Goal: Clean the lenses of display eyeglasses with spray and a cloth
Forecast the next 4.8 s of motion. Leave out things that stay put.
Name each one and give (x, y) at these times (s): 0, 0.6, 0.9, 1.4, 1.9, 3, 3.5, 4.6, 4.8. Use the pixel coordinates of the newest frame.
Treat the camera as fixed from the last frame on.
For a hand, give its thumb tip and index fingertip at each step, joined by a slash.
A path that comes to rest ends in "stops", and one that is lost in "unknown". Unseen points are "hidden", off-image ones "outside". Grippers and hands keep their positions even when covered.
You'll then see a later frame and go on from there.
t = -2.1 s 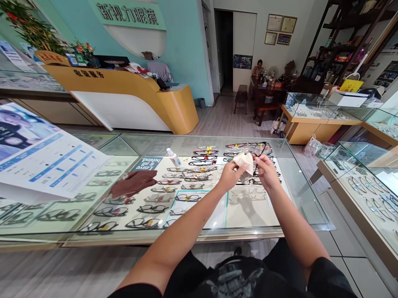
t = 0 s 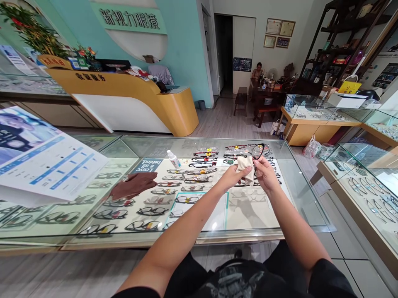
left hand: (253, 168)/(248, 171) (254, 175)/(253, 165) (256, 177)/(252, 168) (249, 165)/(254, 168) (251, 169)/(253, 167) (256, 174)/(252, 168) (250, 165)/(250, 166) (252, 167)/(250, 167) (248, 162)/(246, 169)

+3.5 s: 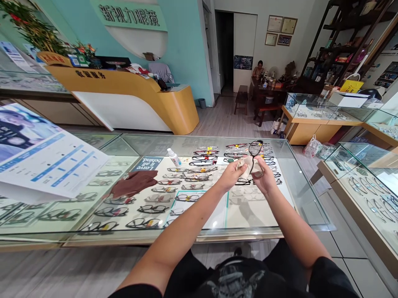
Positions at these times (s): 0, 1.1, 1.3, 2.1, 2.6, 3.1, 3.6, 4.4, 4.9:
black-framed eyeglasses: (253, 157) (253, 159) (252, 159) (248, 163) (247, 167) (247, 168) (246, 172) (243, 172) (243, 173)
cream cleaning cloth: (245, 164) (247, 168) (246, 167) (243, 163) (240, 161) (239, 159) (242, 162) (241, 162) (228, 154)
right hand: (256, 158)/(254, 161) (251, 160)/(251, 163) (250, 161)/(249, 164) (250, 163)/(253, 167) (246, 167)/(249, 172) (245, 167)/(247, 171) (247, 167)/(243, 169) (243, 172)/(238, 167) (244, 172)/(242, 172)

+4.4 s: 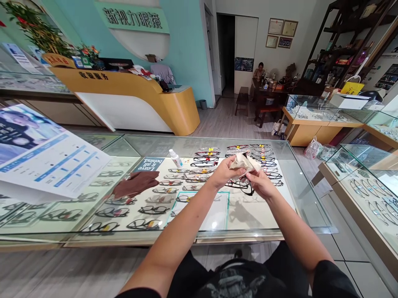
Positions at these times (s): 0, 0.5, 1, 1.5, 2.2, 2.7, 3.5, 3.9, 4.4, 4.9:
black-framed eyeglasses: (245, 174) (244, 174) (251, 172) (256, 171) (254, 172) (251, 165) (240, 147) (236, 128) (228, 124) (236, 123)
cream cleaning cloth: (243, 163) (230, 155) (228, 157) (232, 164) (238, 168) (231, 164) (218, 151) (197, 134) (190, 135) (197, 136)
left hand: (248, 173)/(245, 163) (233, 149)/(236, 154) (226, 143)/(229, 152) (239, 159)/(232, 155) (256, 177)/(248, 154) (248, 166)/(236, 150) (239, 147)/(221, 133) (231, 132)/(202, 107) (226, 128)/(192, 113) (231, 131)/(202, 114)
right hand: (245, 174)/(239, 169) (246, 174)/(243, 174) (255, 170)/(250, 173) (258, 167)/(254, 173) (256, 170)/(257, 175) (281, 153)/(286, 170) (269, 141)/(279, 159) (300, 130)/(301, 161) (251, 142)/(261, 127) (257, 132)/(265, 124)

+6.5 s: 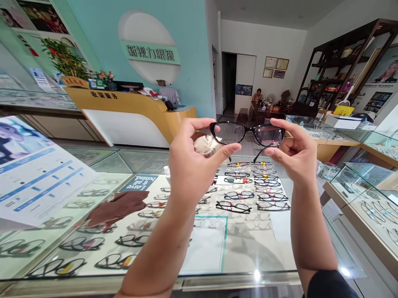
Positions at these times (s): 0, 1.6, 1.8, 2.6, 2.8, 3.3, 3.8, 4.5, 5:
black-framed eyeglasses: (248, 134) (245, 119) (247, 118) (255, 115) (257, 115) (246, 125) (237, 132) (245, 137) (245, 136)
cream cleaning cloth: (207, 146) hidden hidden hidden hidden (193, 154) (189, 149) (202, 152) (199, 153)
right hand: (259, 147)/(267, 124) (253, 131)/(263, 115) (254, 131)/(264, 114) (261, 123)/(268, 114) (263, 123)/(271, 114) (258, 137)/(265, 121) (251, 142)/(258, 123) (261, 148)/(266, 136) (262, 149)/(270, 129)

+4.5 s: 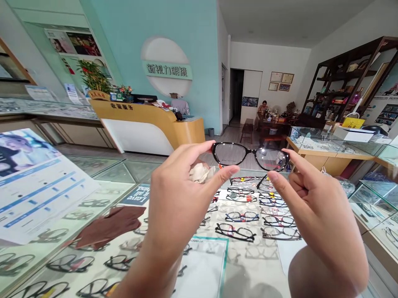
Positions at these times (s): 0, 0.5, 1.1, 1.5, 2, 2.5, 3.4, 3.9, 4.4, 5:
black-framed eyeglasses: (251, 156) (251, 156) (246, 154) (243, 151) (243, 151) (243, 150) (239, 139) (240, 140) (243, 142) (241, 144)
cream cleaning cloth: (202, 173) (199, 175) (198, 173) (202, 168) (212, 163) (213, 163) (204, 158) (203, 159) (206, 160) (207, 164)
left hand: (235, 162)/(215, 145) (238, 167)/(214, 146) (238, 162)/(212, 145) (233, 157)/(213, 143) (230, 157)/(217, 143) (233, 156)/(218, 142) (229, 147)/(208, 123) (230, 147)/(208, 122) (230, 148)/(211, 122) (235, 147)/(208, 128)
right hand: (270, 172)/(274, 155) (271, 174)/(278, 147) (262, 166)/(270, 152) (258, 161)/(268, 148) (255, 161)/(267, 148) (252, 162)/(269, 143) (273, 143)/(268, 132) (275, 140)/(266, 133) (278, 137)/(268, 133) (277, 139)/(268, 136)

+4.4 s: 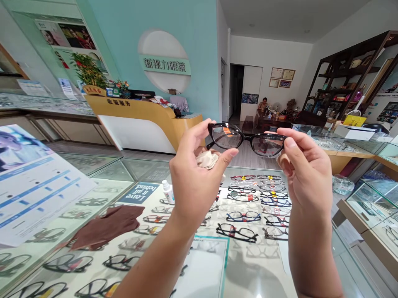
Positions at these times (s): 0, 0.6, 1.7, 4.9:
black-framed eyeglasses: (247, 140) (245, 142) (244, 141) (246, 180)
cream cleaning cloth: (208, 159) (209, 164) (223, 177) hidden
left hand: (233, 146)/(213, 119) (239, 146)/(210, 125) (235, 139)/(239, 146) unknown
right hand: (285, 135)/(272, 131) (284, 137)/(274, 134) (248, 167)/(245, 138) (243, 200)/(246, 202)

